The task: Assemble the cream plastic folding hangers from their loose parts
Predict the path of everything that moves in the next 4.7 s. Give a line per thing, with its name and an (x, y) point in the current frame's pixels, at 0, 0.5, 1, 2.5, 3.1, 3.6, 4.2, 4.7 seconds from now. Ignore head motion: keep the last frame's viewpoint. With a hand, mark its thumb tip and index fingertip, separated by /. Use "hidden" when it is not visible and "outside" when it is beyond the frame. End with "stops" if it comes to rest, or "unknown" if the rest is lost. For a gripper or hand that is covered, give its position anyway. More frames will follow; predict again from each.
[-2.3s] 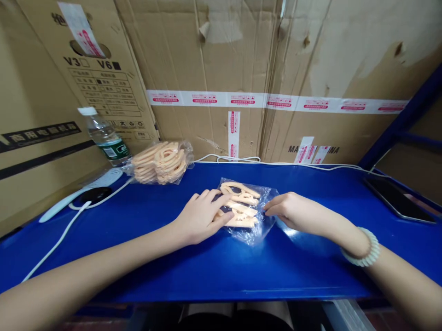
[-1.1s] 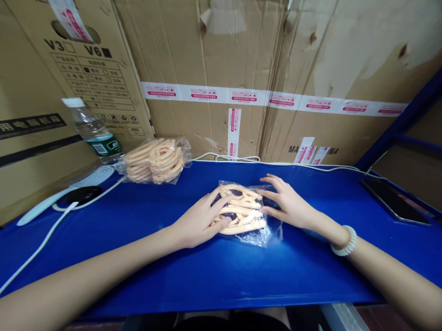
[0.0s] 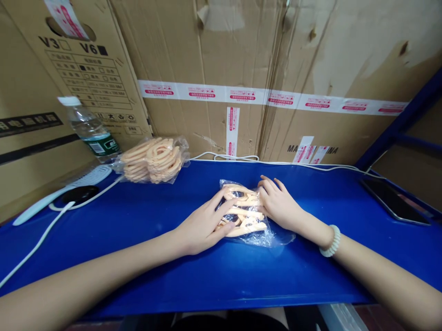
clear plastic bag: (253, 214) (252, 209) (251, 209) (248, 207) (249, 207) (224, 172) (162, 137) (155, 144)
cream folding hanger: (244, 196) (256, 192) (284, 156) (254, 173) stops
cream folding hanger: (242, 222) (242, 222) (242, 222) (234, 217) (223, 219) (240, 190) (254, 176) (251, 189)
cream folding hanger: hidden hidden hidden hidden hidden (246, 181) (256, 173) (253, 182)
left hand: (234, 221)/(239, 199) (230, 218)/(229, 193) (230, 217)/(228, 196) (221, 201)/(223, 184) (217, 195)/(220, 185) (190, 164)/(192, 149) (129, 121)/(135, 118) (235, 219)/(247, 200)
right hand: (257, 203)/(258, 195) (273, 193)/(272, 188) (300, 169)/(288, 168) (246, 233)/(239, 200) (242, 221)/(226, 204) (260, 192)/(254, 183) (269, 181)/(262, 163) (252, 198)/(255, 176)

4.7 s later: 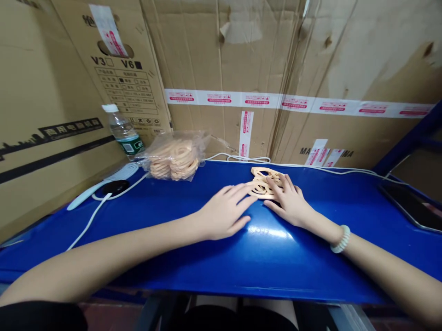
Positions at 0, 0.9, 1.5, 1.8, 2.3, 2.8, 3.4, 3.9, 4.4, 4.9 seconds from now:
cream folding hanger: (265, 172) (256, 160) stops
cream folding hanger: (264, 189) (255, 170) (259, 179) (265, 199) (258, 196) (253, 191) (258, 211) (248, 229) stops
cream folding hanger: (265, 184) (256, 165) (258, 171) stops
small cream hanger end piece: hidden hidden hidden hidden hidden hidden (293, 173) (285, 182) (285, 195) (285, 192)
left hand: (250, 217)/(260, 200) (252, 176)/(256, 170) (252, 184)/(256, 174) (259, 208)/(263, 191) (249, 193)/(247, 189) (241, 182)/(238, 184) (261, 198)/(261, 204) (262, 210)/(262, 223) (262, 214)/(262, 226) (262, 212)/(260, 226)
right hand: (264, 199)/(267, 177) (258, 173)/(258, 157) (278, 179)/(275, 184) (274, 193)/(273, 198) (277, 190)/(275, 198) (285, 181)/(286, 188) (273, 199)/(273, 200) (268, 206)/(266, 209) (274, 212)/(267, 220) (274, 209)/(269, 218)

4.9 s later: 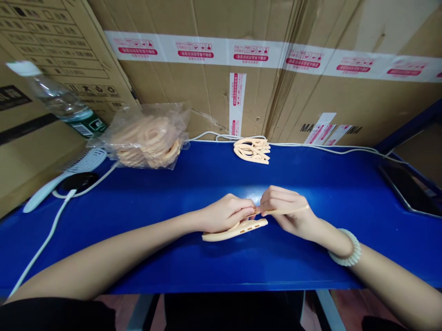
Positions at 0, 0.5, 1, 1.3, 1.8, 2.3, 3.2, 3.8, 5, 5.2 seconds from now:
cream folding hanger: (236, 227) (230, 204) (235, 199) (235, 201) (242, 200) (241, 200) (230, 188) (230, 188) (242, 189) (241, 188)
small cream hanger end piece: (282, 211) (303, 162) (285, 176) (283, 170) (283, 170) (283, 170) (283, 170) (288, 167) stops
curved cream hanger arm: hidden hidden hidden hidden (255, 191) (278, 191) (276, 178) (278, 172) stops
cream hanger hook: hidden hidden hidden hidden hidden (247, 192) (239, 182) (239, 182) (254, 208) (252, 209)
left hand: (254, 209)/(251, 222) (249, 181)/(256, 191) (228, 167)/(249, 172) (237, 174)/(249, 172) (248, 199)/(247, 186) (244, 189)/(240, 196) (233, 175)/(229, 184) (232, 175)/(229, 184) (240, 192)/(245, 185) (239, 191)/(242, 187)
right hand: (267, 209)/(261, 218) (290, 174)/(285, 172) (288, 175)/(286, 163) (255, 221)/(243, 213) (252, 218)/(251, 220) (258, 205)/(261, 212) (280, 190)/(269, 190) (290, 177)/(284, 173) (265, 215)/(253, 183) (271, 201)/(259, 181)

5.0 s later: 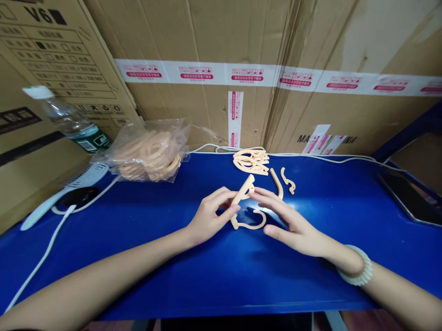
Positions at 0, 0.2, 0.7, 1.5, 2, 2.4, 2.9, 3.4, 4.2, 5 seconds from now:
cream folding hanger: (241, 202) (241, 202) (242, 207) (240, 217) (233, 217) (227, 204) (230, 201) (236, 208) (227, 217) (224, 197)
small cream hanger end piece: hidden (251, 206) (268, 210) (268, 226) (270, 214) (288, 180) (286, 184) stops
cream hanger hook: (254, 222) (252, 224) (238, 225) (235, 239) (234, 237) (237, 202) (241, 195) (263, 200) (267, 211) (256, 195)
left hand: (239, 205)/(244, 198) (238, 204)/(242, 200) (238, 208)/(246, 201) (241, 215)/(235, 223) (239, 209)/(240, 217) (230, 189)/(229, 188) (230, 188)/(227, 187) (233, 196)/(223, 180) (249, 231)/(244, 233) (243, 218)/(244, 217)
right hand: (265, 229)/(252, 196) (270, 215)/(258, 194) (263, 206)/(259, 210) (255, 217)/(265, 237) (268, 206)/(265, 216) (298, 179)/(287, 181) (296, 185)/(278, 182) (257, 228)/(255, 219) (252, 239)/(252, 230) (260, 212)/(253, 207)

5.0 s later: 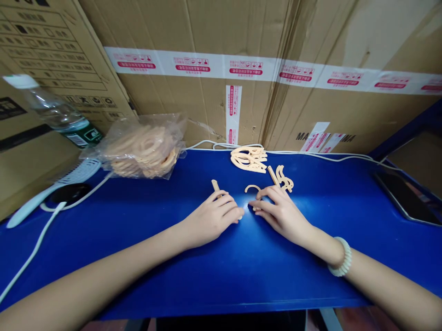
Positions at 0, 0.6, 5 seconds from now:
left hand: (240, 216)/(241, 215) (233, 211)/(234, 206) (245, 171)/(255, 157)
right hand: (257, 210)/(250, 205) (268, 201)/(252, 194) (391, 132)/(386, 134)

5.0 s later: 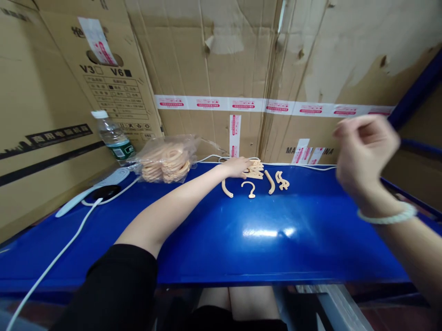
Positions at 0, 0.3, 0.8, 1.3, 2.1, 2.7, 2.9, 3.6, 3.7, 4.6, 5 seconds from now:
cream folding hanger: (250, 172) (251, 170) (253, 189) (247, 198) (246, 200) (240, 211) (238, 223) (240, 233) (240, 230) (235, 217) (237, 217)
small cream hanger end piece: hidden hidden hidden hidden (277, 172) (277, 184) (273, 191) hidden hidden (282, 183) (277, 181)
left hand: (245, 177)/(252, 166) (247, 175)/(252, 168) (250, 195)/(254, 179) (241, 195)/(243, 193) (235, 187)/(235, 193) (249, 194)/(247, 207) (254, 209)/(254, 215) (251, 211)/(249, 224) (252, 210)/(249, 224) (247, 195)/(252, 201) (246, 197)/(251, 196)
right hand: (325, 133)/(325, 136) (283, 168)/(283, 175) (258, 186)/(258, 189) (260, 195)/(262, 199) (266, 189)/(270, 187) (260, 200)/(263, 197) (256, 206)/(257, 204) unknown

